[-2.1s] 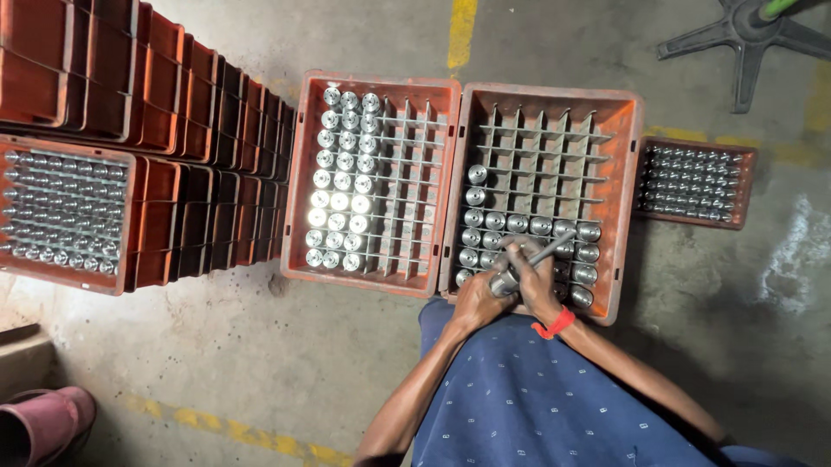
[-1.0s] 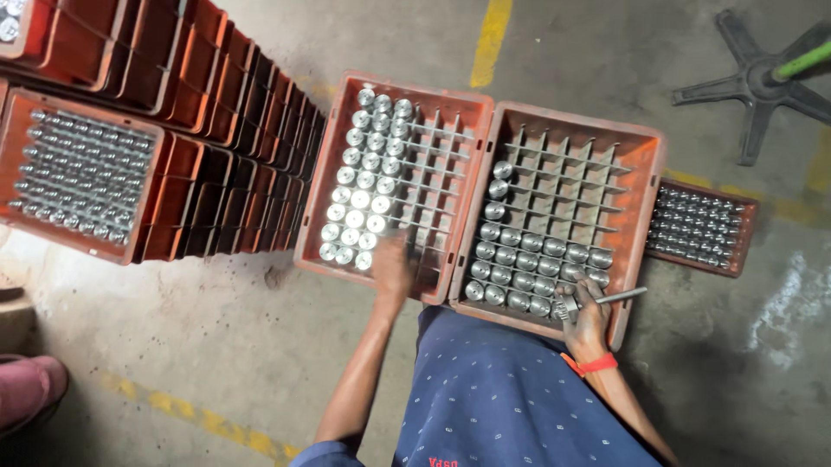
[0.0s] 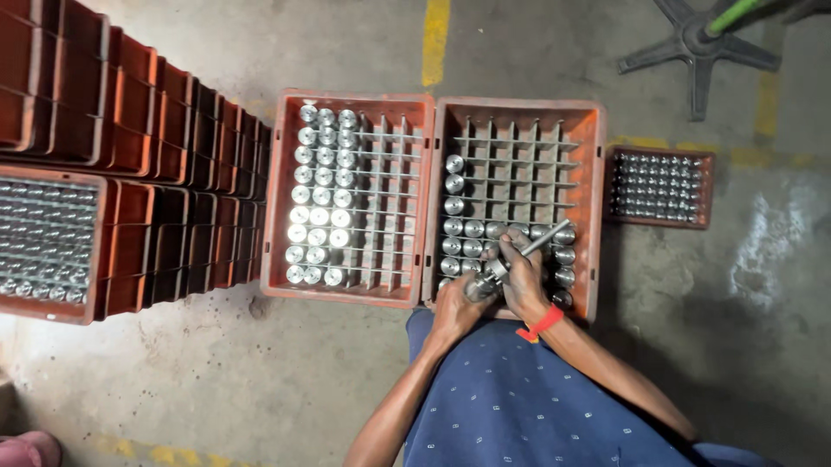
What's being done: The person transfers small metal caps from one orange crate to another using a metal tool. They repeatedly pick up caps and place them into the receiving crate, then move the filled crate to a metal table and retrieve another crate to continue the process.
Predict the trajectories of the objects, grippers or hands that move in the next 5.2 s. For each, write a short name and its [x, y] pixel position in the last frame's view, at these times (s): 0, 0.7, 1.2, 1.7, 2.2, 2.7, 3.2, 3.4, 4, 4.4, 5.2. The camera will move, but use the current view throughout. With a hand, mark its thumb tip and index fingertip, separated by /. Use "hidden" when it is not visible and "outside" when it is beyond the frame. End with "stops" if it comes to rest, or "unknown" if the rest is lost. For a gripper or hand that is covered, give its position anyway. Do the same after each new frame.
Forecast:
metal gauge tool with rod handle: [527, 249] [601, 250] [576, 281] [545, 271] [537, 269] [538, 259] [543, 252] [572, 244] [583, 281] [575, 278] [528, 252]
small metal cap: [480, 287] [468, 188] [455, 146] stops
small metal cap: [334, 275] [334, 275] [334, 275] [337, 269] [341, 264] [493, 280] [501, 272] [490, 255] [457, 123] stops
small metal cap: [339, 237] [339, 237] [339, 237] [339, 237] [339, 237] [339, 237] [339, 237] [339, 237] [339, 237] [337, 258] [446, 269]
left hand: [491, 297]/[483, 279] [471, 199]/[453, 170] [437, 213]/[452, 185] [339, 269]/[329, 259] [358, 260]/[351, 252] [490, 297]/[481, 267] [494, 299]/[491, 263] [485, 278]/[486, 240] [446, 186]/[453, 159] [346, 255]/[322, 240] [459, 277]/[448, 256]
right hand: [501, 239]/[497, 237] [580, 228]/[578, 219] [556, 265]/[553, 257] [522, 259]/[520, 256] [513, 264]/[506, 256] [516, 244]/[511, 240] [525, 237]/[521, 232] [554, 226]/[551, 224] [564, 258]/[560, 255] [555, 259]/[552, 255] [503, 242]/[497, 240]

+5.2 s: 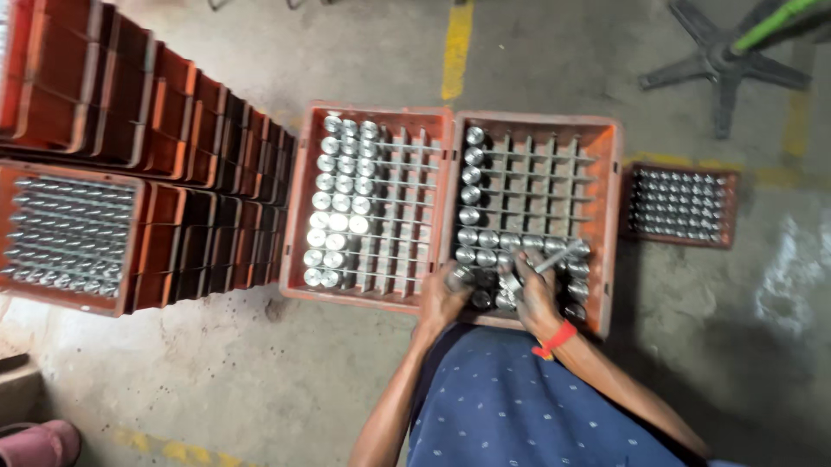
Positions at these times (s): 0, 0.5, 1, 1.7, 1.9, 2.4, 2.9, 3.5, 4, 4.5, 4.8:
metal gauge tool with rod handle: [543, 265] [556, 280] [606, 276] [570, 295] [564, 295] [552, 273] [570, 272] [609, 284] [562, 281] [544, 271] [547, 272]
small metal cap: [460, 278] [522, 307] [489, 218] stops
small metal cap: [357, 224] [357, 224] [357, 224] [356, 227] [351, 238] [509, 300] [534, 300] [512, 221] stops
small metal cap: [361, 205] [361, 205] [361, 205] [361, 205] [361, 205] [361, 205] [361, 205] [361, 205] [363, 207] [456, 267] [503, 299]
left hand: [472, 287]/[462, 265] [530, 327]/[525, 304] [468, 238]/[484, 213] [368, 233]/[349, 219] [373, 244]/[360, 233] [518, 319]/[512, 299] [542, 324]/[536, 306] [476, 248]/[483, 227] [376, 209]/[354, 194] [473, 277]/[458, 254] [509, 316]/[506, 297]
right hand: [517, 254]/[511, 251] [528, 268]/[522, 268] [586, 258]/[585, 252] [549, 282]/[545, 274] [541, 282]/[536, 275] [528, 261]/[522, 258] [541, 264]/[535, 264] [592, 264]/[589, 258] [540, 268]/[525, 282] [523, 259]/[511, 270] [522, 260]/[510, 276]

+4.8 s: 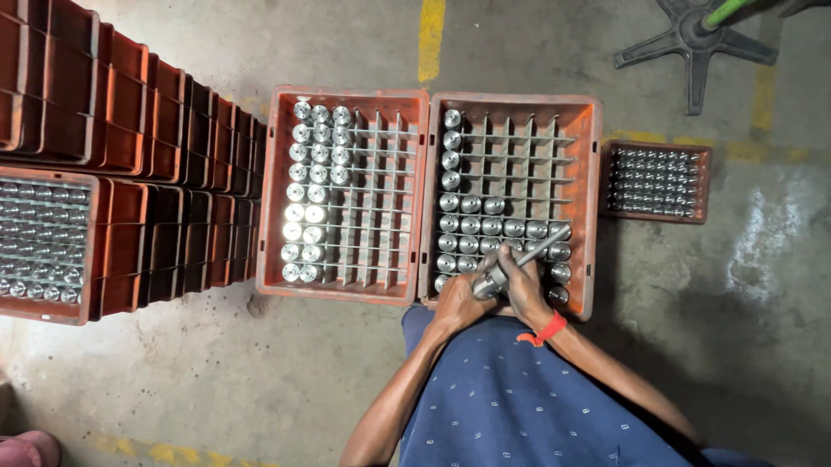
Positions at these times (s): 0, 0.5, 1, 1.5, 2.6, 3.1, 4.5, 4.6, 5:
metal gauge tool with rod handle: [530, 256] [600, 247] [602, 277] [556, 287] [583, 250] [602, 272] [532, 257] [531, 266] [615, 256]
small metal cap: [487, 285] [503, 222] [515, 207] stops
small metal cap: [339, 175] [339, 175] [339, 175] [338, 179] [504, 265] [532, 212] stops
small metal cap: [340, 156] [340, 156] [340, 156] [340, 156] [340, 156] [340, 156] [492, 284] [496, 288] [530, 249]
left hand: [493, 301]/[489, 282] [499, 239]/[489, 210] [413, 212]/[408, 193] [350, 185]/[331, 175] [517, 279]/[496, 253] [486, 232]/[507, 210] [498, 296]/[491, 279] [504, 304]/[495, 285] [535, 263]/[522, 230]
right hand: [504, 245]/[492, 261] [582, 226]/[568, 234] [592, 253]/[586, 253] [537, 273]/[521, 278] [560, 237]/[561, 223] [576, 253]/[574, 247] [500, 251]/[499, 244] [500, 257]/[496, 251] [591, 238]/[590, 229]

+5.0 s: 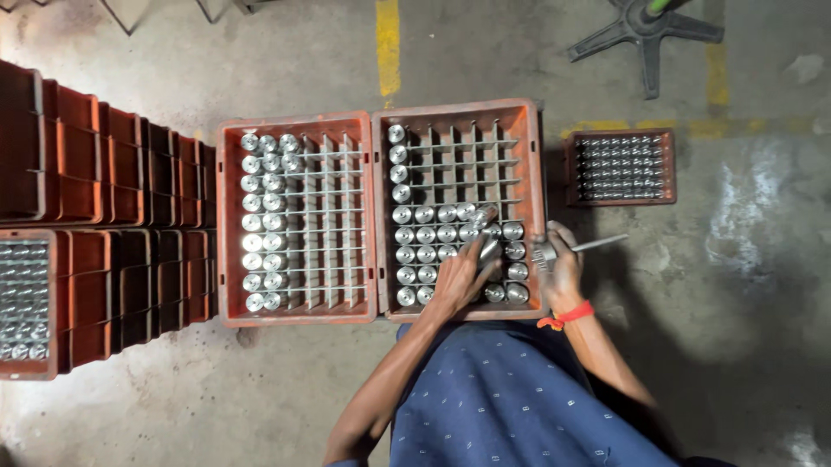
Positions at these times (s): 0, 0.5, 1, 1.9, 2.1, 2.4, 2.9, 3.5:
metal gauge tool with rod handle: [576, 248] [582, 271] [558, 288] [482, 249] [482, 261] [520, 239] [541, 259] [538, 291]
small metal cap: [488, 252] [513, 210] stops
small metal cap: [292, 162] [292, 162] [294, 165] [435, 283] [450, 286] [456, 274] [433, 195] [433, 195]
left hand: [498, 264]/[482, 233] [471, 248]/[483, 220] [310, 172]/[281, 151] [445, 295]/[433, 275] [461, 296]/[449, 268] [474, 286]/[455, 261] [401, 217]/[409, 189] [316, 139]/[295, 128]
right hand: [551, 233]/[549, 225] [556, 258]/[553, 250] [533, 274]/[531, 266] [452, 245]/[449, 239] [450, 255]/[448, 250] [492, 235]/[488, 224] [513, 250]/[512, 242] [513, 278]/[512, 270]

